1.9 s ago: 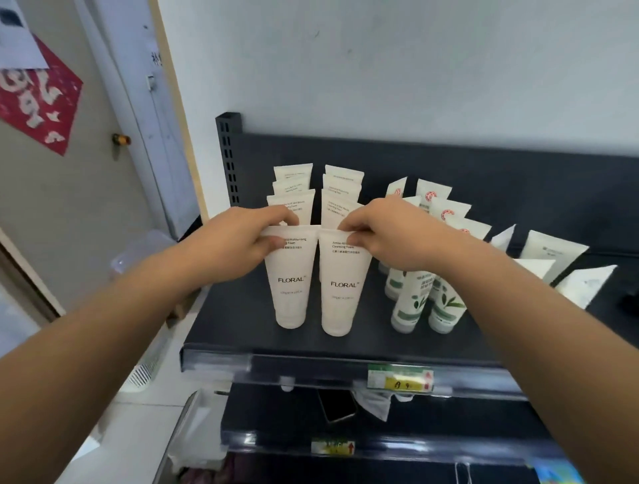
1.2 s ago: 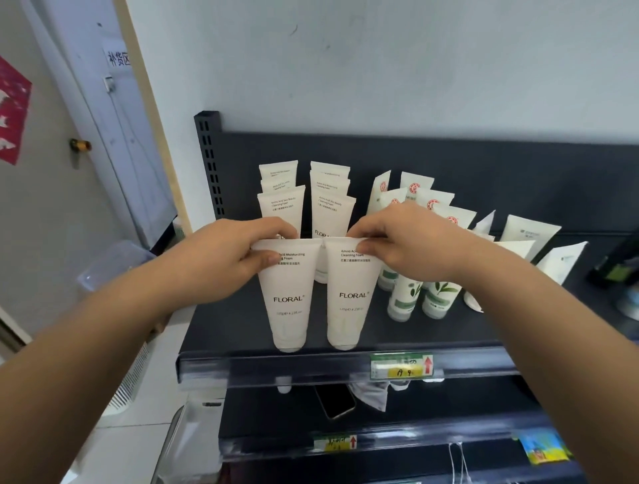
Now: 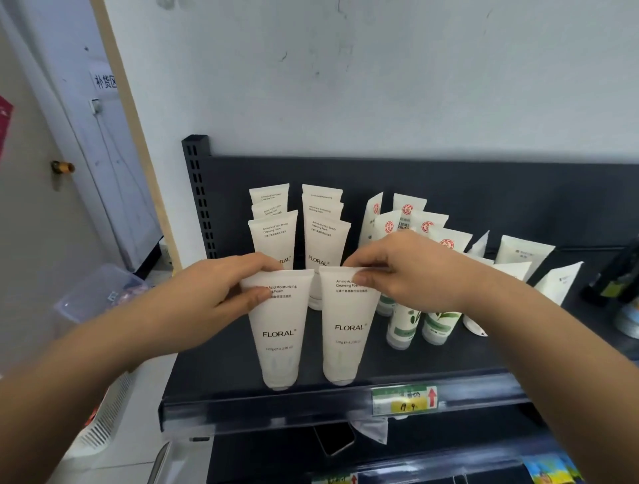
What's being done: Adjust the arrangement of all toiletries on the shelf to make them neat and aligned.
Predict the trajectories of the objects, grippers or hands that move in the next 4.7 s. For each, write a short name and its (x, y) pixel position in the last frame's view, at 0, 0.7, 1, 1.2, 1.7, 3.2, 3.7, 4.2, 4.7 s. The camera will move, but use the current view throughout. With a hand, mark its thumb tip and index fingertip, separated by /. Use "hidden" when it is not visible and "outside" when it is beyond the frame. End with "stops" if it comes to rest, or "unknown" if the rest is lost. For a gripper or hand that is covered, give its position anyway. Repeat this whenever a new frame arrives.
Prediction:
white FLORAL cleanser tube: (275, 242) (277, 248) (279, 256) (281, 257) (285, 260) (276, 263) stops
white FLORAL cleanser tube: (326, 247) (324, 247) (331, 253) (338, 257) (337, 257) (345, 259) stops
white FLORAL cleanser tube: (270, 209) (270, 209) (270, 209) (270, 209) (270, 209) (278, 230) (287, 240) stops
white FLORAL cleanser tube: (323, 211) (323, 211) (323, 211) (323, 211) (323, 211) (324, 227) (332, 238) stops
left hand: (274, 293)/(291, 278) (289, 223)/(284, 211) (284, 242)/(295, 239) (283, 258)/(297, 252) (285, 264)/(307, 255) (280, 214)/(286, 208) (283, 242)/(295, 241) stops
right hand: (354, 274)/(339, 275) (321, 230)/(333, 224) (344, 248)/(345, 255) (353, 260)/(344, 266) (351, 259)/(340, 265) (340, 216)/(340, 224) (350, 237)/(341, 242) (349, 236)/(336, 240) (354, 238)/(341, 242)

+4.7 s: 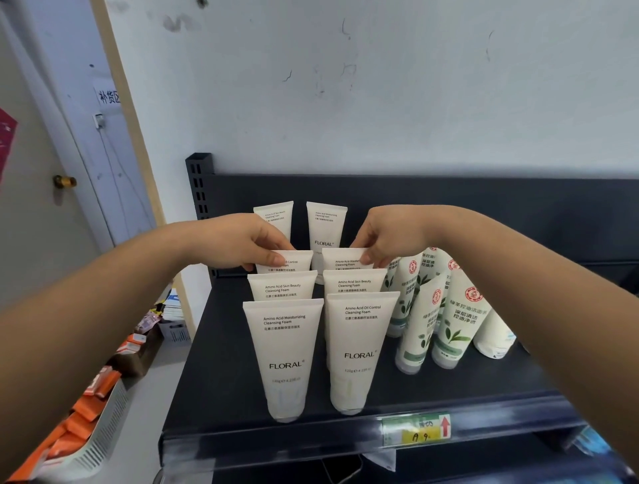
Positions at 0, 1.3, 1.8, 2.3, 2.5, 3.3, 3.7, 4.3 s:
white FLORAL cleanser tube: (277, 215) (285, 232) (290, 238) (288, 242) stops
white FLORAL cleanser tube: (326, 226) (325, 228) (337, 237) (335, 241) (335, 240) (343, 239) stops
left hand: (286, 262)/(302, 264) (280, 219)/(286, 212) (281, 240)/(294, 235) (281, 249)/(295, 252) (280, 249)/(292, 252) (352, 214)/(350, 207) (472, 277)/(446, 259) (445, 294)/(435, 285)
right hand: (362, 259)/(348, 263) (341, 217)/(336, 219) (351, 238)/(341, 241) (352, 240)/(339, 244) (352, 240)/(339, 244) (433, 217)/(397, 220) (501, 275)/(480, 268) (483, 295)/(468, 290)

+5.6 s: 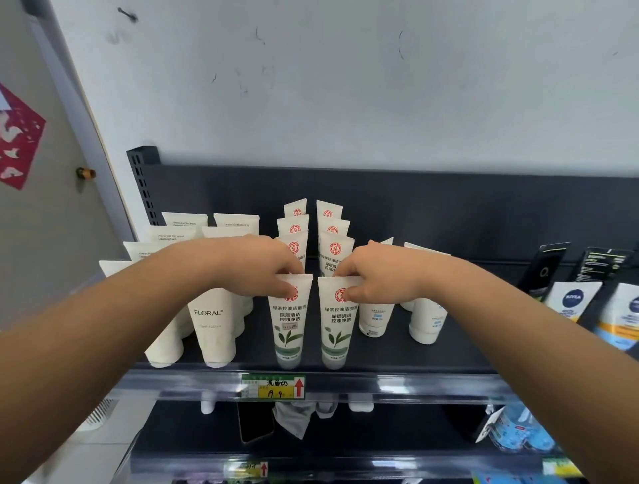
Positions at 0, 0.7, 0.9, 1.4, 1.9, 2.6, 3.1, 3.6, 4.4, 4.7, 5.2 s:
green tea cleanser tube with red logo: (294, 250) (293, 255) (291, 261) (293, 267) (297, 268) (287, 268) stops
green tea cleanser tube with red logo: (334, 254) (335, 256) (337, 262) (337, 267) (335, 270) (345, 270) stops
green tea cleanser tube with red logo: (293, 226) (293, 226) (293, 226) (293, 226) (293, 226) (293, 226) (295, 241) (295, 252) (296, 253) (296, 251) (291, 252)
green tea cleanser tube with red logo: (333, 228) (333, 228) (333, 228) (333, 228) (333, 228) (333, 228) (328, 243) (328, 254) (331, 254) (330, 254) (336, 254)
green tea cleanser tube with red logo: (296, 209) (296, 209) (296, 209) (296, 209) (296, 209) (296, 209) (296, 209) (296, 209) (296, 209) (296, 209) (295, 224)
left hand: (300, 291)/(296, 294) (293, 248)/(293, 236) (293, 256)/(300, 242) (289, 271)/(297, 269) (291, 271)/(299, 271) (298, 227)/(298, 226) (286, 228)/(298, 221) (286, 246)/(301, 243) (287, 253)/(301, 251) (295, 254)/(297, 253) (287, 214)/(282, 206)
right hand: (339, 292)/(337, 291) (341, 241)/(343, 247) (341, 252)/(345, 258) (343, 262)/(336, 260) (340, 268)/(334, 267) (327, 229)/(330, 240) (329, 232)/(330, 228) (333, 254)/(328, 256) (338, 260)/(333, 261) (335, 255)/(331, 255) (330, 211)/(335, 198)

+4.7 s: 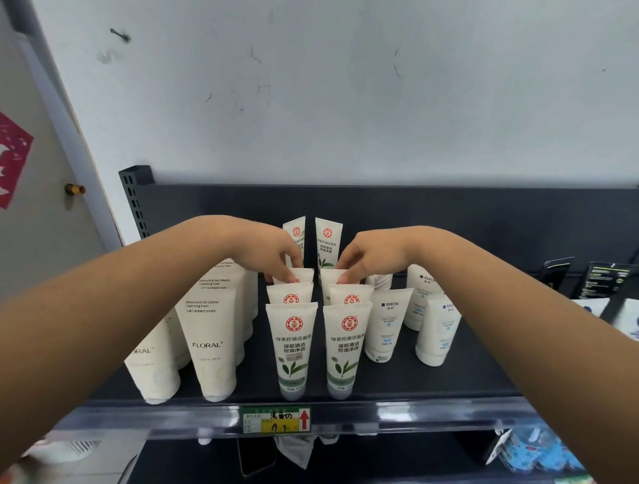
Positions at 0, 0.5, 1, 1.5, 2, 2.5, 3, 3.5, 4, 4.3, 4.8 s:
green tea cleanser tube with red logo: (296, 234) (293, 242) (293, 247) (297, 259) (298, 263) (301, 261) stops
green tea cleanser tube with red logo: (327, 242) (323, 241) (324, 243) (334, 256) (339, 263) stops
left hand: (297, 278)/(299, 277) (286, 233)/(281, 225) (283, 232)/(292, 231) (290, 254)/(303, 253) (286, 260)/(301, 262) (295, 267)/(301, 261) (292, 254)/(300, 240) (301, 265)/(301, 263) (298, 264)/(300, 262) (297, 249)/(300, 250) (295, 293)/(301, 284)
right hand: (338, 278)/(334, 277) (331, 230)/(335, 216) (338, 230)/(332, 229) (345, 247)/(337, 249) (351, 256)/(340, 257) (348, 251)/(333, 240) (350, 260)/(345, 262) (351, 252)/(354, 262) (346, 265)/(344, 269) (343, 282)/(342, 281) (343, 282)/(333, 282)

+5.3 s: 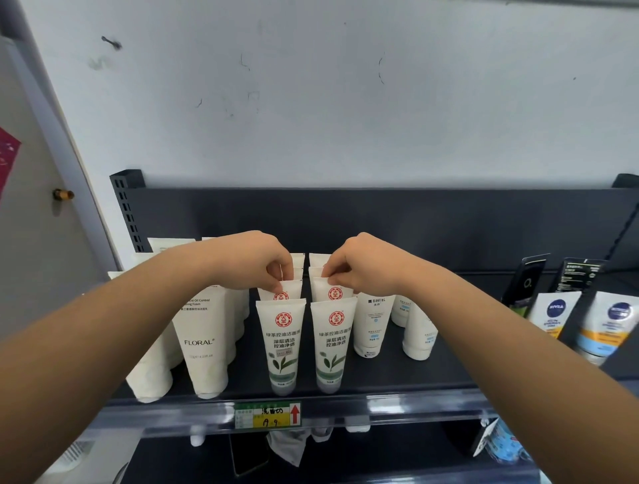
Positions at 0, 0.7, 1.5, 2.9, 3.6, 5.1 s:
short white tube with blue print: (371, 324) (371, 324) (371, 324) (376, 323) (392, 349) (389, 348)
short white tube with blue print: (420, 333) (420, 333) (420, 333) (430, 327) (452, 347) (452, 348)
short white tube with blue print: (401, 310) (401, 310) (401, 310) (401, 310) (401, 310) (410, 287)
left hand: (284, 290)/(290, 283) (285, 289)/(291, 283) (289, 284)/(292, 283) (376, 289)/(382, 285) (403, 314)/(405, 310) (369, 263)/(373, 260)
right hand: (331, 275)/(320, 274) (329, 275)/(320, 274) (325, 283)/(322, 282) (435, 301)/(422, 290) (457, 312)/(441, 312) (425, 273)/(414, 270)

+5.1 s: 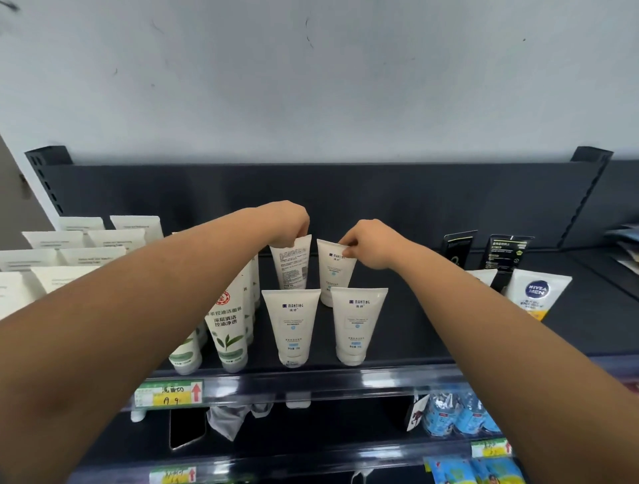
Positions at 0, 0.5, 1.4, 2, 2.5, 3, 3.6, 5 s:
short white tube with blue print: (292, 263) (292, 271) (295, 275) stops
short white tube with blue print: (335, 265) (348, 270) (351, 277) stops
white and orange Nivea Men tube: (482, 277) (482, 277) (482, 277) (482, 277) (482, 277) (482, 277) (482, 277) (500, 318)
white and orange Nivea Men tube: (535, 293) (535, 293) (535, 293) (535, 293) (535, 293) (535, 293) (535, 293) (567, 318)
left hand: (289, 241)/(297, 238) (290, 245)/(303, 248) (299, 268)/(295, 267) (300, 276)/(296, 276) (305, 263)/(309, 249) (332, 245)/(348, 226) (472, 266)/(475, 240) (489, 280)/(511, 276)
right hand: (345, 252)/(338, 249) (360, 259)/(348, 259) (363, 273)/(350, 274) (364, 275)/(349, 277) (377, 269)/(362, 253) (463, 262)/(447, 242) (546, 275)/(524, 255) (558, 286)/(531, 282)

